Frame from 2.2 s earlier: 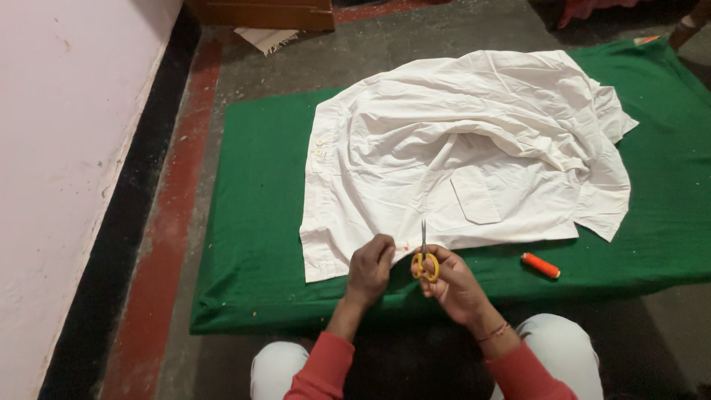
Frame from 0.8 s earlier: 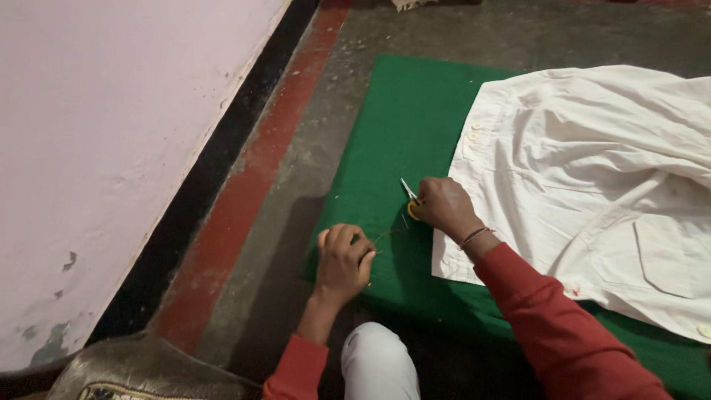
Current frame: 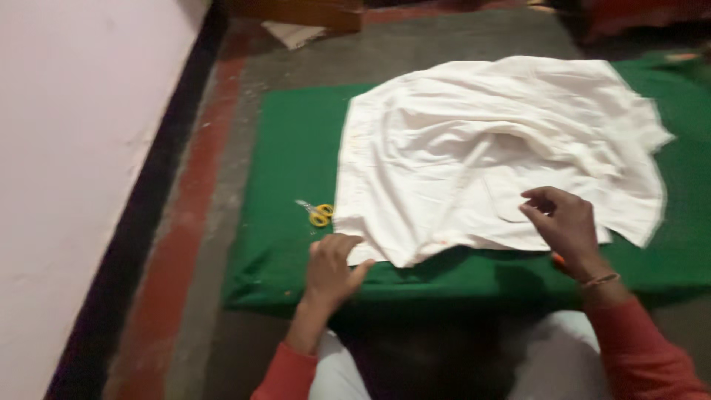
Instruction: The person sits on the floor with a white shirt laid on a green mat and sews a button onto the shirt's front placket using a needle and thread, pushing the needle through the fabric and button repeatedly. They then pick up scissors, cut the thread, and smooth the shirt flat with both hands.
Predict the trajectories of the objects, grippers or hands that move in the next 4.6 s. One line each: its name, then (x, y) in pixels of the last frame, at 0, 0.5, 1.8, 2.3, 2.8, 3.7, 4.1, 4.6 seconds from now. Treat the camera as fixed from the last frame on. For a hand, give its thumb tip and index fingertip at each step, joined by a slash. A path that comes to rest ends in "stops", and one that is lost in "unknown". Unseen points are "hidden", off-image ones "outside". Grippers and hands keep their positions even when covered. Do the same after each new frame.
white shirt: (494, 156) (486, 160) (491, 136) (476, 101) (482, 138) (510, 89) (489, 145) (497, 146)
left hand: (370, 261)/(360, 241) (360, 242)/(319, 233) (291, 136)/(274, 121) (296, 136)/(283, 119) (250, 193)/(237, 182) (298, 133)/(288, 117) (324, 210)/(317, 198) (380, 217)/(375, 208)
right hand: (523, 207)/(526, 196) (583, 215)/(633, 194) (551, 195)/(540, 185) (601, 149)/(607, 121) (501, 178)/(500, 163) (676, 128)/(661, 125) (660, 179)/(644, 186) (551, 211)/(537, 203)

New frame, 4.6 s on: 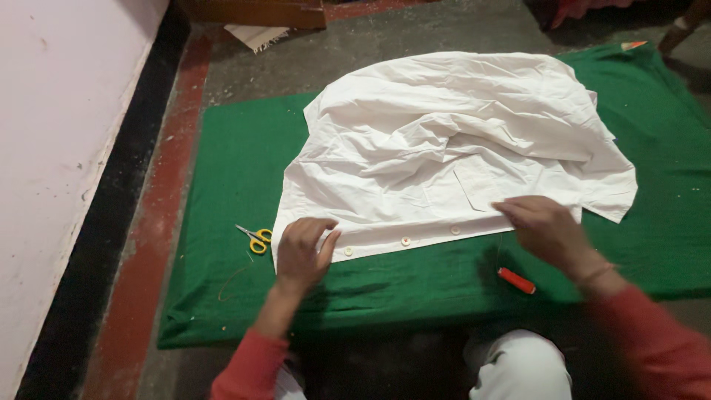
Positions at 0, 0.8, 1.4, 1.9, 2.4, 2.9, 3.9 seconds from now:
left hand: (337, 232)/(332, 224) (316, 169)/(294, 140) (366, 240)/(344, 209) (342, 240)/(315, 208) (501, 262)/(488, 221) (491, 254)/(488, 217) (386, 266)/(365, 229)
right hand: (512, 214)/(498, 207) (436, 158)/(436, 132) (466, 225)/(468, 193) (544, 209)/(565, 178) (505, 232)/(515, 195) (513, 238)/(514, 203) (527, 232)/(527, 199)

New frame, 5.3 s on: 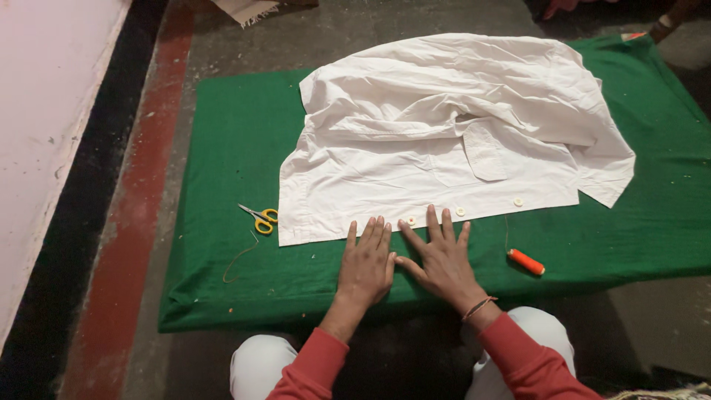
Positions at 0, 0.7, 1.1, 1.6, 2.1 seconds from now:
left hand: (395, 254)/(386, 223) (333, 255)/(308, 224) (345, 250)/(320, 217) (322, 257)/(297, 222) (336, 238)/(311, 211)
right hand: (398, 259)/(403, 219) (412, 242)/(441, 204) (451, 232)/(453, 195) (538, 213)/(554, 178) (496, 211)/(519, 170)

